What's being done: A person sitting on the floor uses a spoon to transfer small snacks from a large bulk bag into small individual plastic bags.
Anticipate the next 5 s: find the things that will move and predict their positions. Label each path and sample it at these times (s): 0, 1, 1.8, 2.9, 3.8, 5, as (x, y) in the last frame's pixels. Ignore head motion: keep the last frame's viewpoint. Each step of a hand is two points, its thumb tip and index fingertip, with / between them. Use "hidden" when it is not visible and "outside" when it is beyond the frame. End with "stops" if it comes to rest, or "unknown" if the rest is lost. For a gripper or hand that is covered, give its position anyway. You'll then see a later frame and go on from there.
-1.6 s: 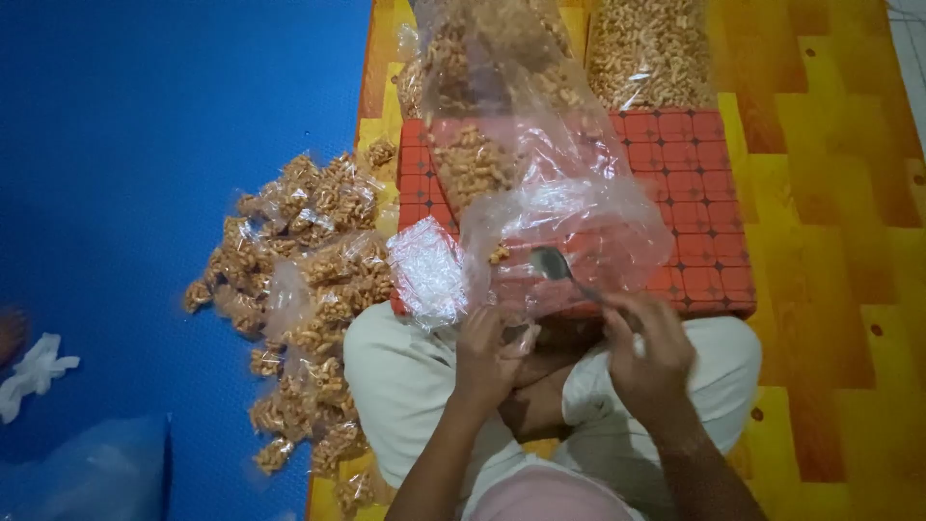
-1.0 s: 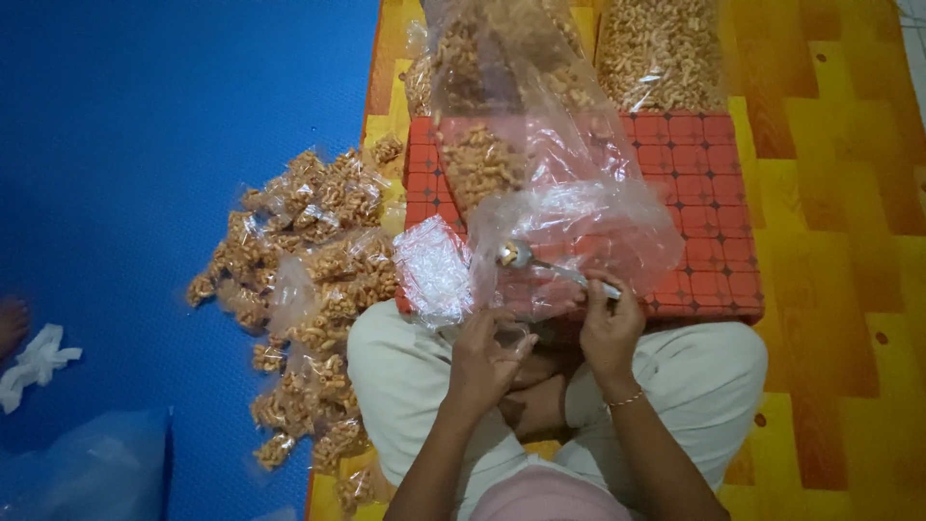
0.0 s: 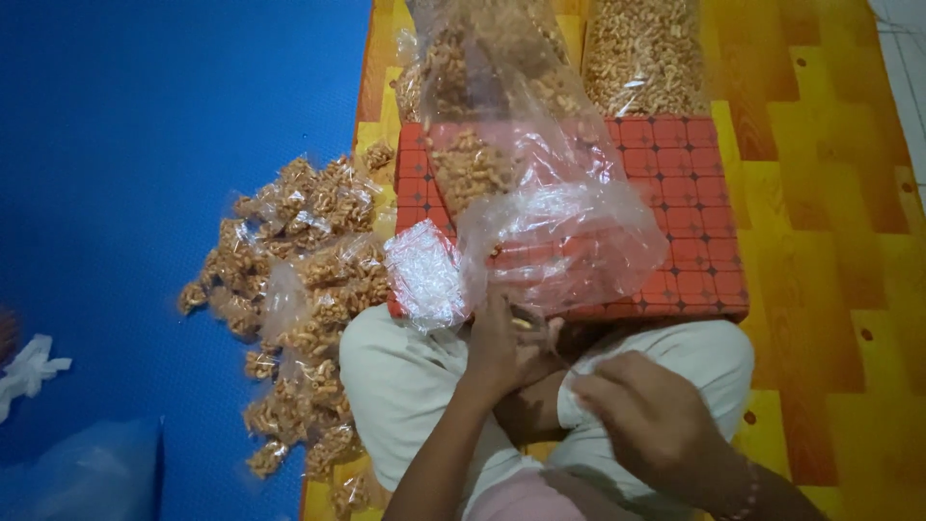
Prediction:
metal spoon: (561, 359) (557, 276) (587, 342) (535, 275) (589, 328) (568, 265)
small clear plastic bag: (527, 331) (506, 340) (530, 319) (498, 345) (535, 315) (513, 323)
left hand: (560, 329)/(524, 299) (545, 344)/(516, 317) (544, 334)/(532, 287) (524, 337)/(507, 330) (550, 328)/(529, 293) (543, 316)/(517, 307)
right hand: (587, 402)/(578, 382) (589, 298)/(588, 285) (648, 406)/(635, 392) (544, 292)/(548, 286) (624, 356)/(617, 341) (588, 286)/(591, 273)

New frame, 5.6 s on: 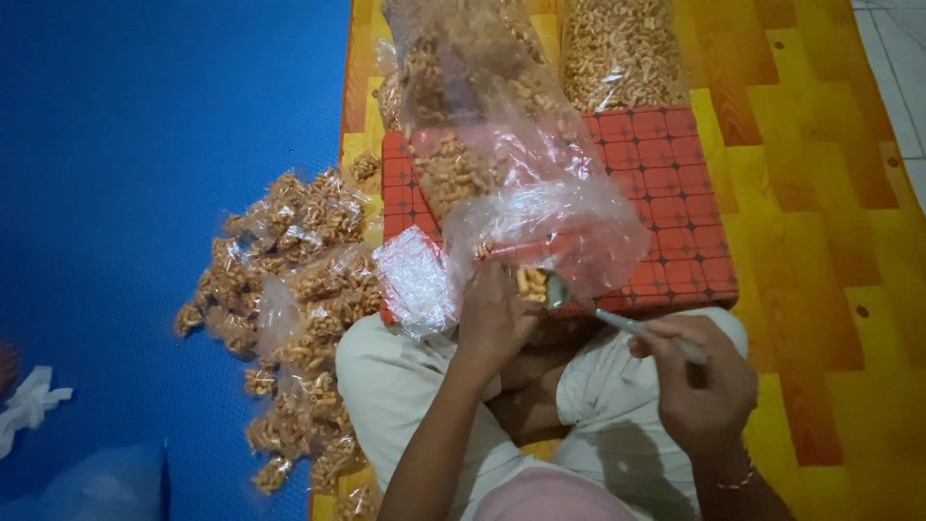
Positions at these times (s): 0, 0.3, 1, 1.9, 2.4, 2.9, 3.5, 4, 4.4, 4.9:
metal spoon: (611, 318) (557, 339) (534, 255) (572, 266) (561, 320) (575, 325) (527, 268) (540, 264) (527, 271) (526, 272)
small clear plastic bag: (527, 294) (530, 300) (487, 327) (503, 309) (535, 299) (522, 310) (495, 338) stops
left hand: (533, 309)/(515, 268) (551, 300)/(527, 280) (516, 324)/(500, 310) (533, 311)/(506, 296) (545, 317)/(535, 283) (534, 313)/(518, 278) (530, 332)/(505, 302) (527, 330)/(502, 304) (528, 332)/(506, 311) (528, 334)/(505, 312)
right hand: (653, 338)/(651, 331) (583, 377)/(570, 358) (530, 267)/(535, 257) (603, 281)/(602, 268) (599, 367)/(583, 346) (612, 370)/(611, 356) (532, 283)/(538, 272) (554, 278)/(556, 266) (537, 277)/(534, 267) (526, 281)/(526, 270)

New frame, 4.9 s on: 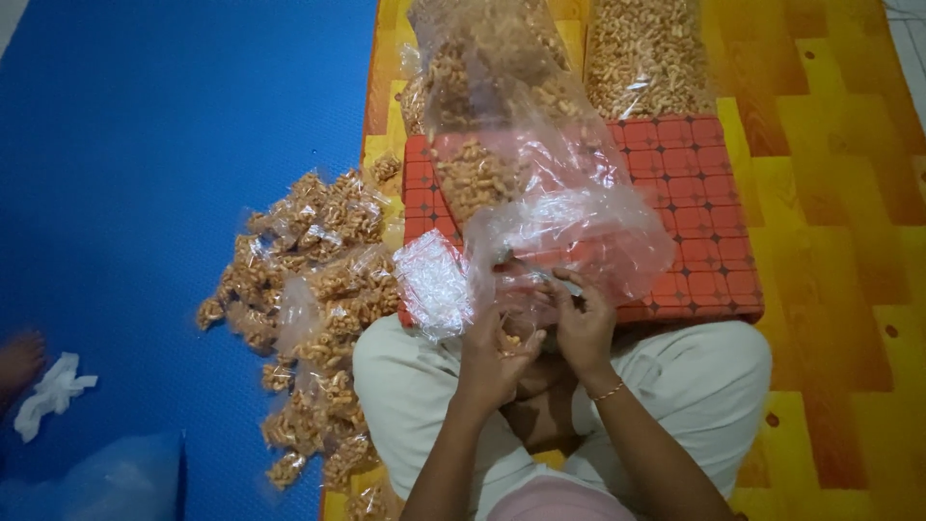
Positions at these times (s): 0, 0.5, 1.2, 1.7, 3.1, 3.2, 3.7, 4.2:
metal spoon: (546, 275) (607, 274) (592, 318) (571, 341) (591, 283) (617, 292) (589, 344) (584, 291)
small clear plastic bag: (512, 339) (523, 315) (552, 304) (547, 307) (515, 318) (526, 312) (538, 306) (522, 330)
left hand: (546, 336)/(523, 314) (553, 317)/(527, 297) (564, 312)/(544, 272) (564, 308)/(546, 292) (557, 321)/(515, 291) (555, 318)/(518, 287) (565, 317)/(533, 280) (557, 330)/(528, 313)
right hand: (545, 283)/(546, 273) (652, 295)/(646, 281) (618, 362)/(609, 337) (589, 375)/(581, 357) (645, 300)/(637, 288) (679, 310)/(672, 301) (626, 394)/(621, 383) (594, 311)/(599, 297)

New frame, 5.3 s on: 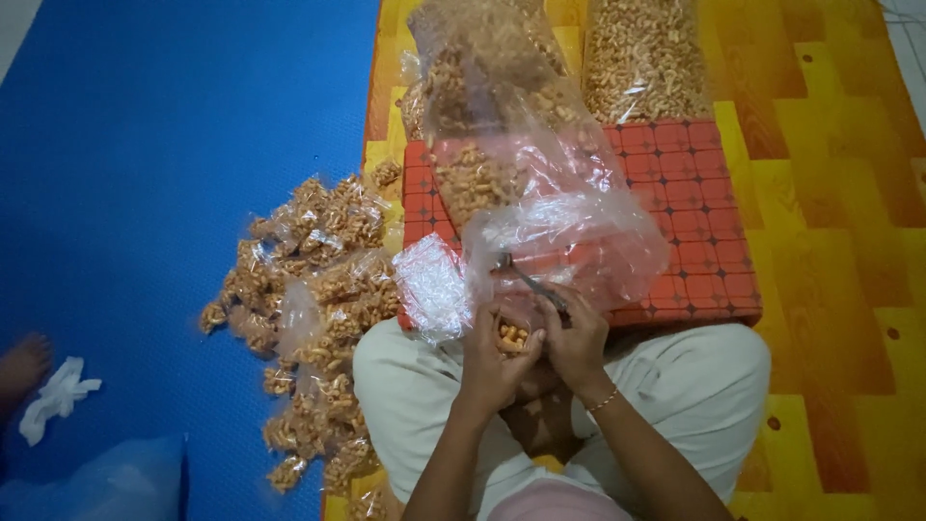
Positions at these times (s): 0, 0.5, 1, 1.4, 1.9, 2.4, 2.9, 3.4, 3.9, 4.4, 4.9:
metal spoon: (531, 284) (578, 283) (589, 325) (583, 285) (526, 260) stops
small clear plastic bag: (512, 336) (518, 321) (536, 292) (525, 301) (513, 304) (513, 321) (531, 345) stops
left hand: (543, 335)/(516, 320) (551, 326)/(521, 306) (562, 301)/(522, 270) (554, 304)/(529, 289) (520, 335)/(497, 260) (537, 344)/(516, 299) (534, 323)/(538, 312) (535, 324)/(539, 312) (526, 324)/(530, 314) (538, 323)/(539, 318) (540, 325)/(539, 322)
right hand: (537, 298)/(538, 288) (620, 302)/(619, 288) (624, 371)/(625, 359) (602, 329)/(601, 307) (546, 328)/(536, 293) (528, 324)/(529, 315) (534, 335)/(532, 329) (539, 341)/(530, 330) (548, 317)/(548, 297) (550, 318)/(551, 315) (539, 322)/(543, 317)

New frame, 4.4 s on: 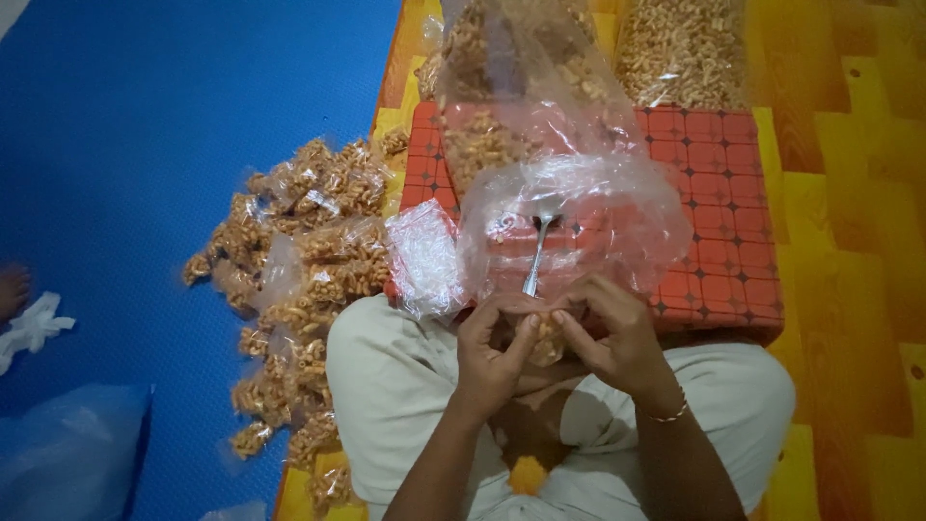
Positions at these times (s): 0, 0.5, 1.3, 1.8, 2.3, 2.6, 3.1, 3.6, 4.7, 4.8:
small clear plastic bag: (541, 339) (534, 337) (314, 304) (283, 349) hidden hidden hidden hidden hidden hidden
small clear plastic bag: hidden hidden hidden hidden hidden (426, 259) (506, 331) (518, 339) (516, 344) (511, 344)
left hand: (540, 317)/(542, 313) (542, 320)/(541, 317) (300, 331)/(297, 329) (258, 356)/(257, 350) (396, 281)/(390, 270) (436, 261)/(435, 260) (472, 354)/(481, 347) (535, 365)/(517, 357) (542, 368)/(526, 315) (523, 351)/(513, 321)
right hand: (554, 314)/(555, 312) (541, 317)/(546, 312) (552, 309)/(559, 308) (558, 305)/(562, 304) (549, 307)/(555, 304) (549, 305)/(553, 305) (535, 341)/(524, 282) (533, 350)/(535, 327) (519, 358)/(520, 341) (532, 307)/(534, 299)

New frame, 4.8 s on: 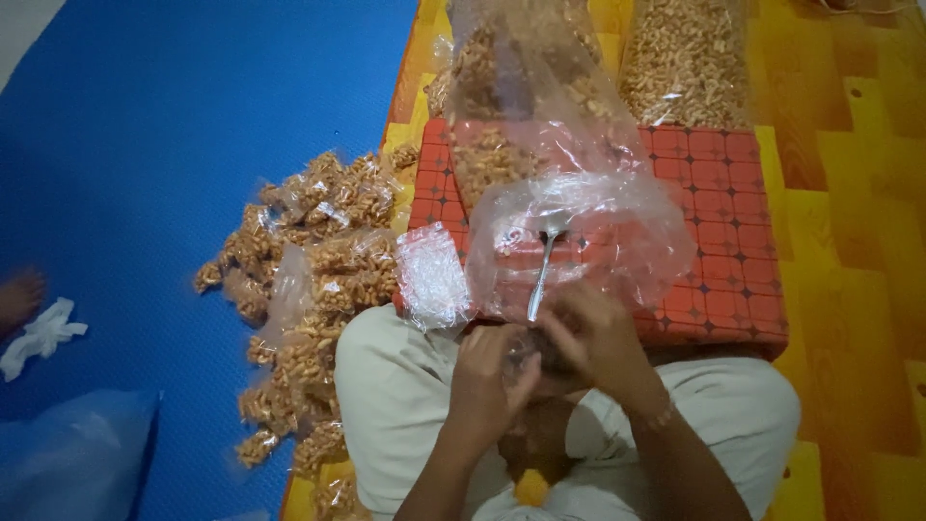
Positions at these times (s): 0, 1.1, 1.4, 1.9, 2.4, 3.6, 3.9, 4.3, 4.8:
metal spoon: (546, 265) (546, 174) (580, 237) (577, 266) (614, 271) (594, 308) (614, 297) (589, 302) (573, 297)
small clear plastic bag: (521, 355) (477, 364) (482, 371) (505, 358) (524, 340) (556, 305) (557, 297) (561, 298) (558, 289)
left hand: (533, 362)/(524, 332) (510, 373)/(490, 354) (517, 380)/(494, 354) (540, 371)/(516, 346) (563, 354)/(533, 324) (576, 309)/(558, 271) (572, 304)/(552, 263) (578, 305)/(561, 258) (566, 288)/(563, 271)
right hand: (542, 318)/(544, 311) (584, 240)/(590, 223) (613, 268)/(610, 238) (590, 289)/(590, 273) (637, 301)/(638, 274) (608, 328)/(606, 311) (639, 310)/(640, 291) (598, 321)/(604, 312) (582, 324)/(584, 316)

